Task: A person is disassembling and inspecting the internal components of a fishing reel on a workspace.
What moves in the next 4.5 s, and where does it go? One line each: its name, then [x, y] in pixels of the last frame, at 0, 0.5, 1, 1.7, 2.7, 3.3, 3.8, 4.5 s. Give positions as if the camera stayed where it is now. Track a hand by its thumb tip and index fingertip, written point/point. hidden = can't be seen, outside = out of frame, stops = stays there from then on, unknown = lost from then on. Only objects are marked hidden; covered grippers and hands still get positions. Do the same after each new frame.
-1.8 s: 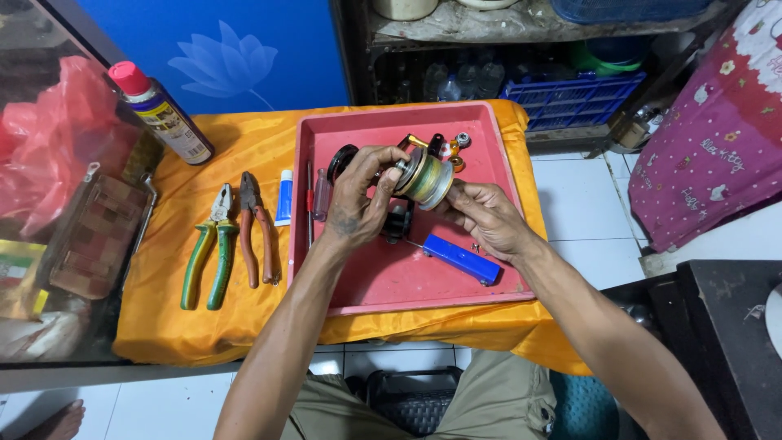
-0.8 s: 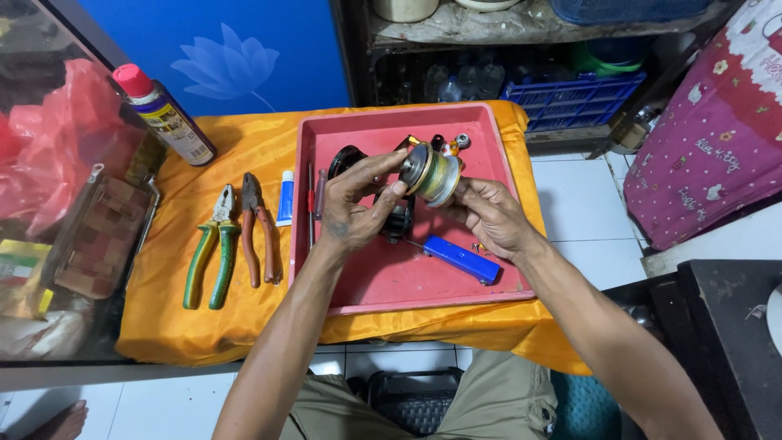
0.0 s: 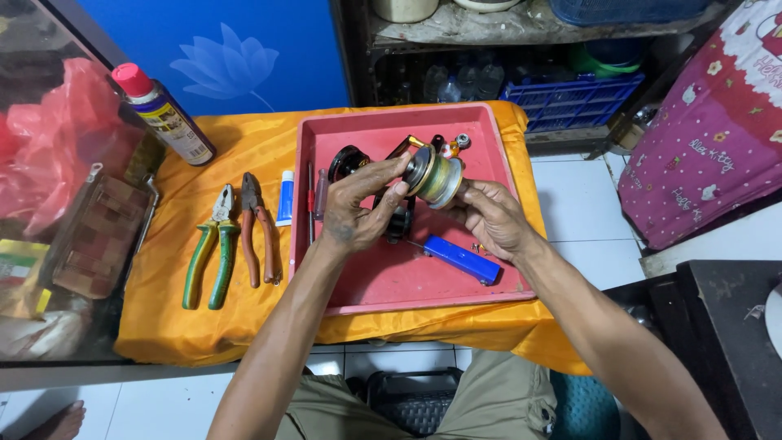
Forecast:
metal spool with multicolored fishing line: [434, 177] [436, 178] [425, 176] [443, 157] [429, 177] [411, 187] stops
black fishing reel frame: [400, 218] [400, 218] [400, 218] [398, 214] [381, 174] [394, 182] [401, 186] [403, 189]
left hand: [404, 183]/[409, 159] [405, 180]/[414, 161] [396, 173]/[401, 153] [418, 206]/[383, 182] [404, 214]/[355, 123] [430, 233]/[393, 135] [435, 233]/[401, 137] [443, 230]/[408, 138]
right hand: [460, 190]/[441, 194] [459, 191]/[441, 189] [456, 191]/[434, 193] [472, 175]/[457, 176] [455, 181]/[437, 189] [439, 195]/[439, 214] [435, 197]/[438, 217] [435, 200]/[435, 219]

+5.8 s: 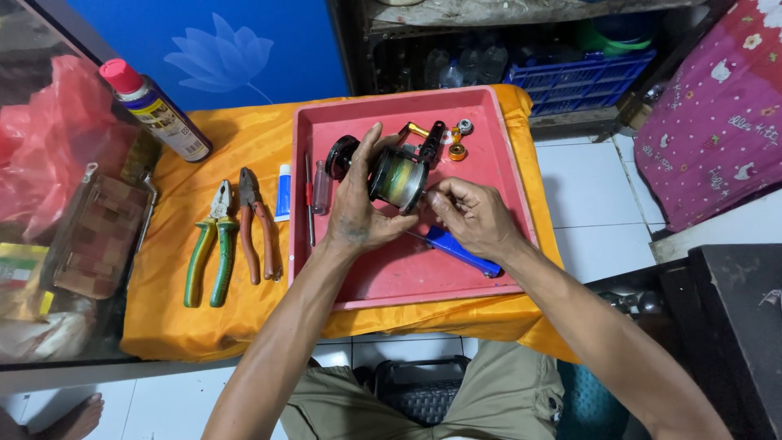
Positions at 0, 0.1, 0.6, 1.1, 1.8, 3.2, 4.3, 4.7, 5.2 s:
left hand: [415, 204]/[379, 125] [415, 208]/[384, 128] [427, 215]/[393, 128] [425, 215]/[379, 124] [417, 196]/[379, 125] [410, 214]/[368, 125] [412, 217]/[376, 123] [420, 210]/[359, 122] [402, 203]/[368, 125]
right hand: [432, 195]/[429, 203] [428, 204]/[429, 205] [430, 204]/[431, 212] [431, 203]/[436, 209] [433, 204]/[440, 207] [429, 208]/[420, 214] [427, 221]/[432, 188] [428, 206]/[430, 199] [434, 202]/[434, 209]

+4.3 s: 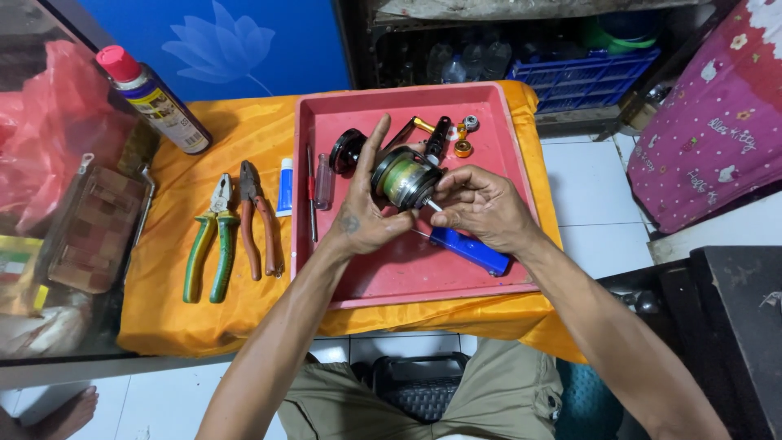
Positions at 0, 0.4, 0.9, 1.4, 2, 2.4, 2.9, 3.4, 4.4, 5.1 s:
left hand: [420, 215]/[385, 117] [428, 207]/[368, 116] [410, 200]/[376, 119] [413, 209]/[373, 120] [422, 196]/[384, 122] [412, 195]/[379, 123] [412, 188]/[368, 129] [407, 173]/[368, 127] [412, 192]/[370, 126] [412, 207]/[403, 151]
right hand: [433, 219]/[439, 185] [434, 203]/[437, 196] [441, 199]/[441, 206] [441, 192]/[441, 200] [438, 196]/[436, 198] [441, 201]/[439, 196] [441, 194]/[438, 186] [437, 196]/[436, 185] [438, 197]/[435, 186] [452, 180]/[449, 174]

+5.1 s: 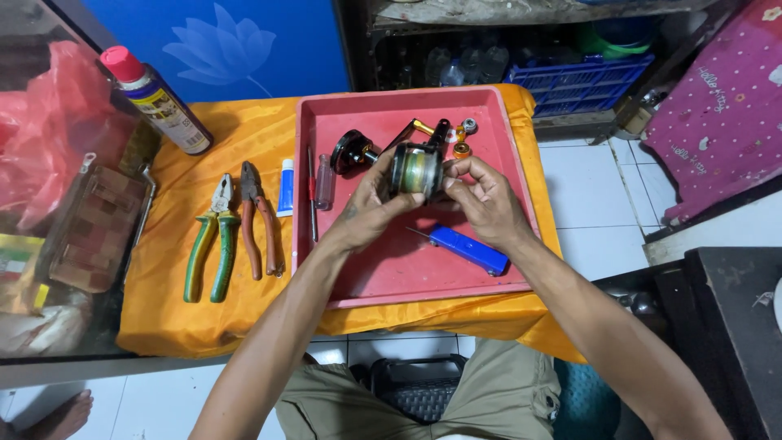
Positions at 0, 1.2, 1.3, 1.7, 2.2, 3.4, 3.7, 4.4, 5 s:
metal spool with multicolored fishing line: [418, 172] [413, 184] [414, 184] [413, 178] [397, 169] stops
black fishing reel frame: [413, 171] [409, 182] [409, 181] [405, 178] [391, 167] stops
left hand: [412, 206]/[402, 152] [434, 218]/[413, 150] [435, 219]/[413, 150] [434, 215]/[408, 141] [428, 200]/[387, 134] [392, 162]/[383, 125] [406, 192]/[387, 130] [398, 166]/[384, 125] [407, 197]/[385, 127]
right hand: [451, 181]/[447, 175] [426, 142]/[422, 64] [425, 143]/[428, 63] [402, 202]/[395, 137] [429, 167]/[431, 133] [435, 170]/[430, 164] [437, 167]/[432, 164] [434, 174]/[427, 177] [433, 177]/[433, 171]

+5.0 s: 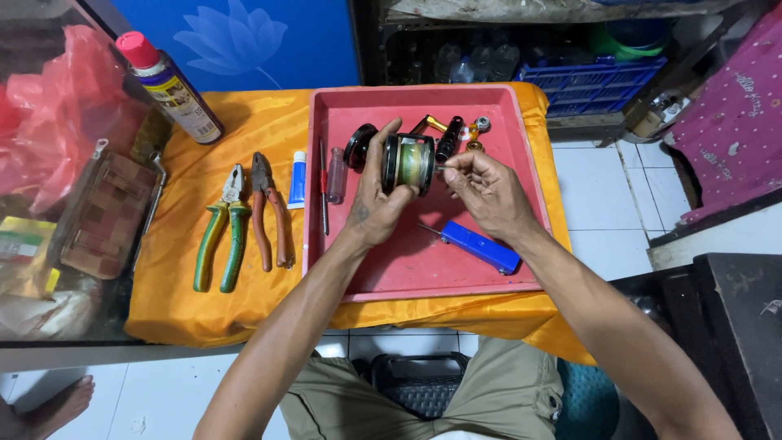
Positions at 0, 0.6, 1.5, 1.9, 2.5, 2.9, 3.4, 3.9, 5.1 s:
metal spool with multicolored fishing line: [412, 164] [408, 164] [411, 165] [409, 165] [410, 166] [411, 167] [411, 168] [418, 167] [424, 183]
black fishing reel frame: [406, 164] [402, 164] [406, 165] [403, 165] [405, 166] [405, 167] [405, 168] [412, 166] [415, 180]
left hand: [422, 191]/[402, 120] [415, 169]/[397, 116] [416, 178]/[401, 119] [413, 166]/[404, 122] [418, 164]/[403, 121] [416, 167]/[406, 123] [417, 162]/[406, 122] [425, 184]/[407, 117] [423, 193]/[401, 123]
right hand: [447, 172]/[446, 166] [443, 176]/[444, 164] [446, 173]/[441, 178] [443, 179]/[444, 172] [442, 182]/[443, 170] [441, 180]/[436, 179] [439, 180]/[437, 181] [446, 177]/[444, 174] [445, 184]/[437, 194]

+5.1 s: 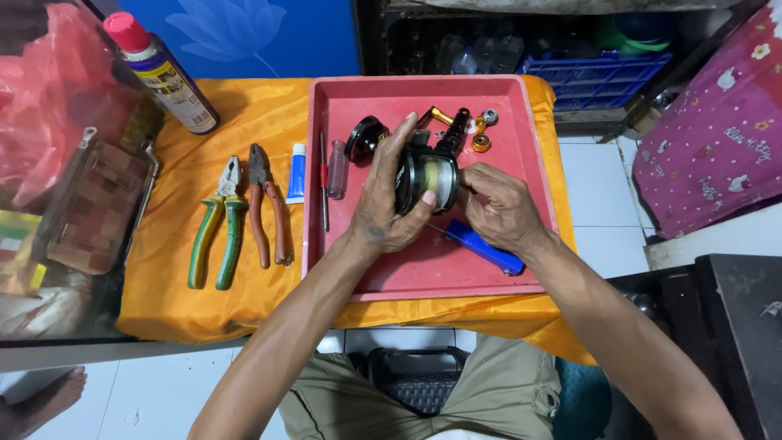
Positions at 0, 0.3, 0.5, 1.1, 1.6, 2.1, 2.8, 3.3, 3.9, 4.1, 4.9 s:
left hand: [432, 192]/[411, 117] [439, 205]/[410, 117] [441, 199]/[411, 117] [426, 186]/[404, 116] [426, 198]/[395, 110] [427, 188]/[398, 108] [428, 208]/[397, 111] [430, 180]/[398, 104] [453, 214]/[408, 134] [453, 206]/[415, 135] [458, 206]/[399, 130]
right hand: [454, 183]/[445, 192] [450, 184]/[446, 195] [451, 186]/[448, 196] [452, 190]/[446, 192] [455, 188]/[451, 185] [452, 196]/[452, 191] [458, 191]/[454, 189] [458, 191]/[456, 193] [459, 191]/[454, 198] [461, 187]/[452, 200] [446, 199]/[444, 218]

